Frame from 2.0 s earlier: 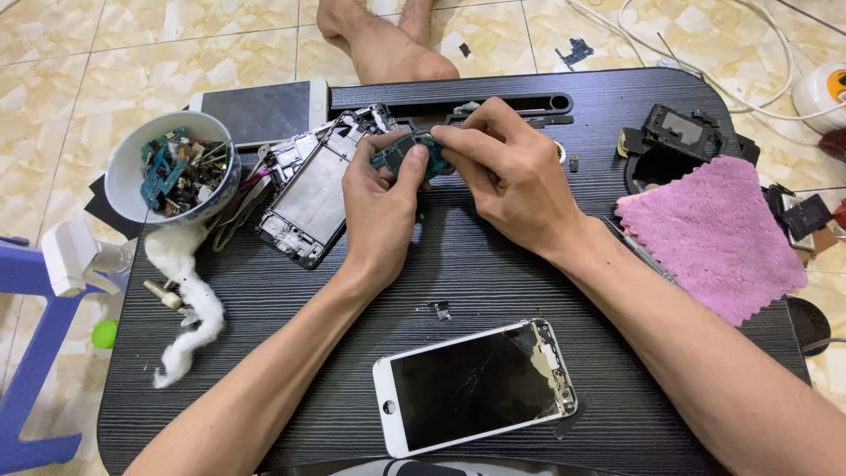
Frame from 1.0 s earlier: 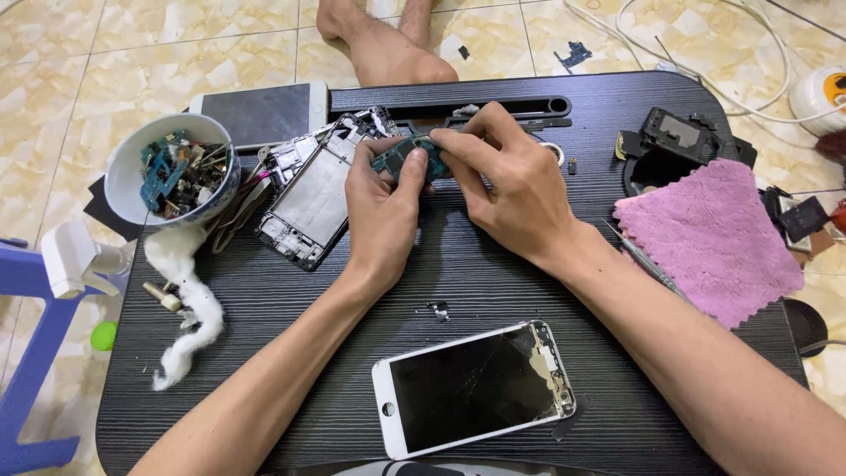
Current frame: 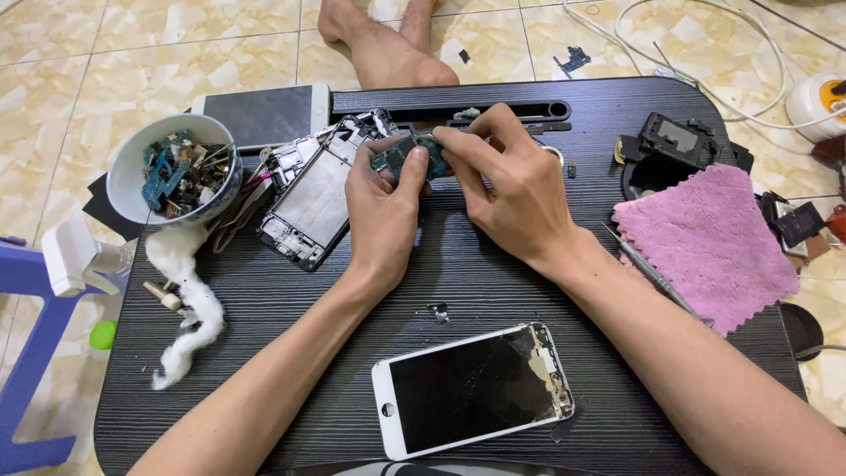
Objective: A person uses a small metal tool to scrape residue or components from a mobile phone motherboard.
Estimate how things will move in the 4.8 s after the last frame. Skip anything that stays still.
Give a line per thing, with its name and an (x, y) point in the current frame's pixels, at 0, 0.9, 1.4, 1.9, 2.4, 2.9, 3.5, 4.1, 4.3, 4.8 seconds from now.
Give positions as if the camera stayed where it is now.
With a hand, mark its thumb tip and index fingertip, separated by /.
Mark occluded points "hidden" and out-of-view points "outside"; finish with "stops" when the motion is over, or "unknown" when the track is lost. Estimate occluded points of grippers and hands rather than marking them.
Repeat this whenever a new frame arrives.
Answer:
small metal scraping tool: hidden hidden hidden hidden hidden hidden (429, 159) (456, 164) (456, 164) (450, 162)
left hand: (418, 153)/(408, 142) (422, 155)/(408, 140) (423, 159)/(401, 137) (442, 167)/(400, 121) (451, 171)/(407, 120) (434, 174)/(393, 119) (431, 175)/(395, 130) (415, 168)/(397, 120) (414, 165)/(402, 120) (401, 159)/(394, 117)
right hand: (452, 141)/(429, 130) (453, 147)/(429, 141) (459, 143)/(433, 140) (459, 139)/(439, 132) (448, 158)/(430, 155) (446, 159)/(435, 160) (449, 157)/(441, 157) (448, 167)/(435, 159) (448, 165)/(433, 155) (438, 165)/(424, 156)

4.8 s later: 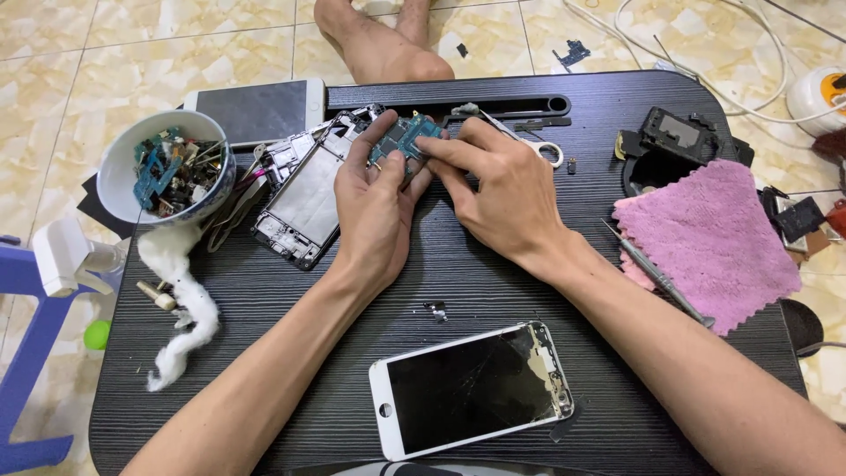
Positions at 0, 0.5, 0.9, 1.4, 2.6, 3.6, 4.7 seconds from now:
right hand: (435, 161)/(420, 151) (436, 156)/(421, 144) (436, 164)/(416, 140) (427, 167)/(411, 146) (431, 164)/(413, 141) (444, 144)/(438, 141) (441, 145)/(434, 128)

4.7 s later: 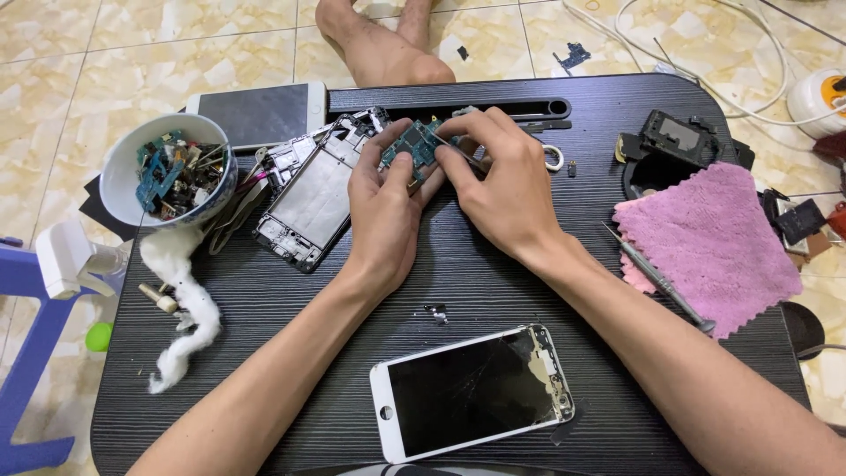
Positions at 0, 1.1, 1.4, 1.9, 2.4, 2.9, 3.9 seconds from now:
small metal scraping tool: (460, 153) (460, 156) (458, 155) (457, 154) (456, 158) (457, 154) (436, 147)

